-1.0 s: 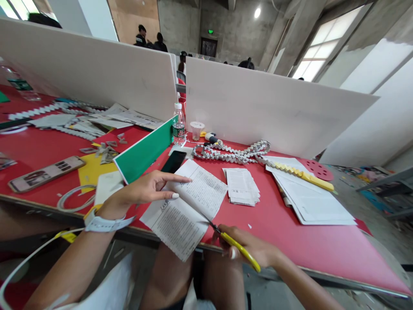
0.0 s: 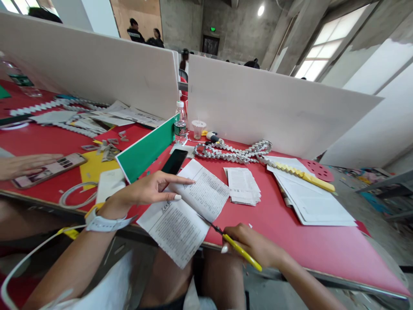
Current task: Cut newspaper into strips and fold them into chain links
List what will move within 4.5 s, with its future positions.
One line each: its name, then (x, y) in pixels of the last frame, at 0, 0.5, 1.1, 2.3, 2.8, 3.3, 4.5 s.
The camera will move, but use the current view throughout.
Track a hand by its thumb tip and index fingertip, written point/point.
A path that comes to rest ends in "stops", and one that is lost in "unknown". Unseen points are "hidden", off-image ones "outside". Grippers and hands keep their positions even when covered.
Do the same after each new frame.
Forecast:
scissors with yellow and red handles: (228, 239) (228, 239) (226, 245) (224, 244) (223, 244) (223, 245) (211, 241)
folded newspaper sheet: (185, 212) (185, 212) (186, 217) (187, 220) (187, 222) (187, 225) (188, 209)
left hand: (178, 199)/(193, 181) (179, 198)/(193, 182) (178, 203)/(193, 185) (183, 206)/(198, 189) (183, 206)/(199, 190) (184, 208)/(200, 192) (174, 195)/(180, 188)
right hand: (223, 241)/(227, 251) (221, 244)/(231, 252) (223, 247)/(228, 259) (220, 247)/(227, 259) (218, 246)/(224, 258) (217, 245)/(224, 258) (201, 229)/(193, 241)

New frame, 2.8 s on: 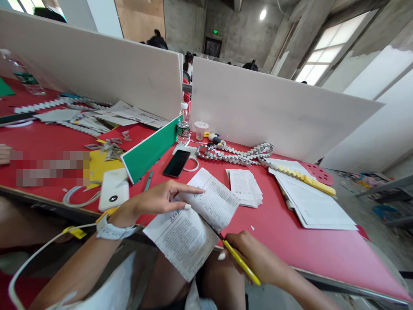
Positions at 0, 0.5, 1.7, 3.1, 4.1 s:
scissors with yellow and red handles: (227, 245) (227, 246) (214, 243) (216, 241) (220, 232)
folded newspaper sheet: (192, 223) (192, 226) (192, 210) (191, 209) (199, 209)
left hand: (188, 208)/(203, 191) (189, 209)/(205, 193) (178, 196)/(184, 189) (190, 214)/(188, 205) (193, 211)/(191, 205)
right hand: (223, 248)/(228, 260) (222, 247)/(228, 259) (204, 230)/(196, 243) (222, 231)/(202, 261) (227, 231)/(212, 256)

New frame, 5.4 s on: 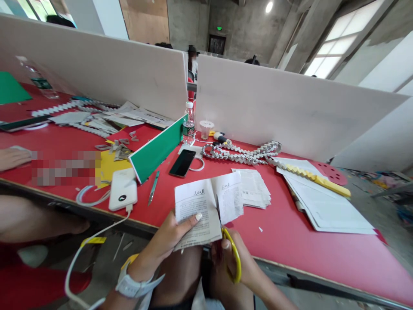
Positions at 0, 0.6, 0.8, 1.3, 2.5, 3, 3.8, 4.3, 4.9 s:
folded newspaper sheet: (205, 210) (204, 213) (204, 214) (208, 217) (208, 223) (206, 223) (210, 224) stops
left hand: (201, 214)/(200, 204) (202, 216)/(203, 203) (202, 218)/(202, 205) (205, 219)/(205, 205) (206, 227)/(209, 214) (208, 227)/(209, 217) (212, 232)/(212, 230) unknown
right hand: (225, 241)/(213, 249) (216, 236)/(213, 250) (217, 238)/(213, 249) (217, 234)/(214, 249) (211, 247)/(210, 248) (213, 239)/(211, 249) unknown

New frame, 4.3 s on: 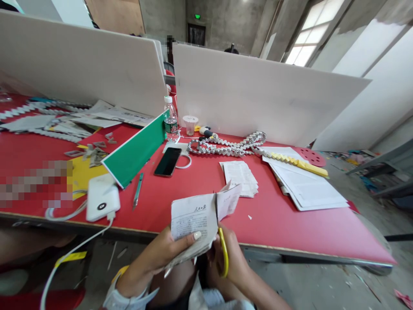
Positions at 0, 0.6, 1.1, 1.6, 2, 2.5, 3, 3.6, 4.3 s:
scissors with yellow and red handles: (221, 234) (219, 230) (217, 226) (220, 228) (239, 234) (202, 221) (200, 219) (203, 213) (253, 214)
folded newspaper sheet: (198, 221) (199, 221) (198, 218) (196, 222) (213, 228) (182, 224) (182, 223) (176, 222) (185, 224)
right hand: (208, 233)/(206, 242) (212, 230)/(207, 240) (209, 226)/(203, 235) (213, 229)/(209, 240) (228, 236)/(228, 246) (194, 220)/(200, 239) (193, 218)/(203, 241) (198, 206)/(205, 236) (249, 216)/(250, 221)

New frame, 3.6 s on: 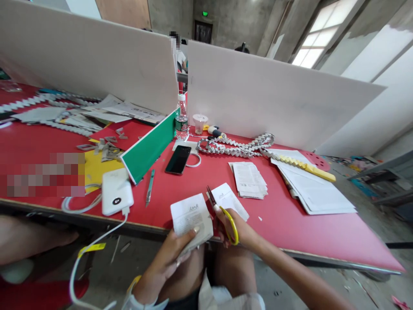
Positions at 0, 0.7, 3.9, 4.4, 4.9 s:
scissors with yellow and red handles: (221, 213) (266, 216) (287, 213) stops
folded newspaper sheet: (192, 220) (201, 223) (232, 209) (232, 210) (233, 232)
left hand: (203, 230)/(202, 220) (205, 226)/(202, 217) (224, 205)/(225, 189) (224, 208)/(225, 191) (224, 230)/(230, 210)
right hand: (215, 206)/(221, 235) (264, 218)/(263, 223) unknown

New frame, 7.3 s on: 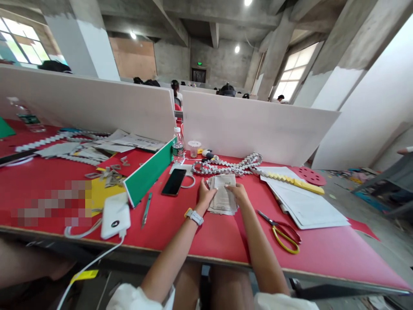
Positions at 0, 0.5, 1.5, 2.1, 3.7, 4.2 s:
stack of cut newspaper pieces: (222, 194) (226, 189) (216, 178) (219, 179) (227, 187) (224, 183)
right hand: (226, 187)/(227, 186) (232, 182)/(232, 181) (232, 187)/(226, 182) (229, 184)/(227, 180) (233, 184)/(240, 168) (227, 183)/(227, 181)

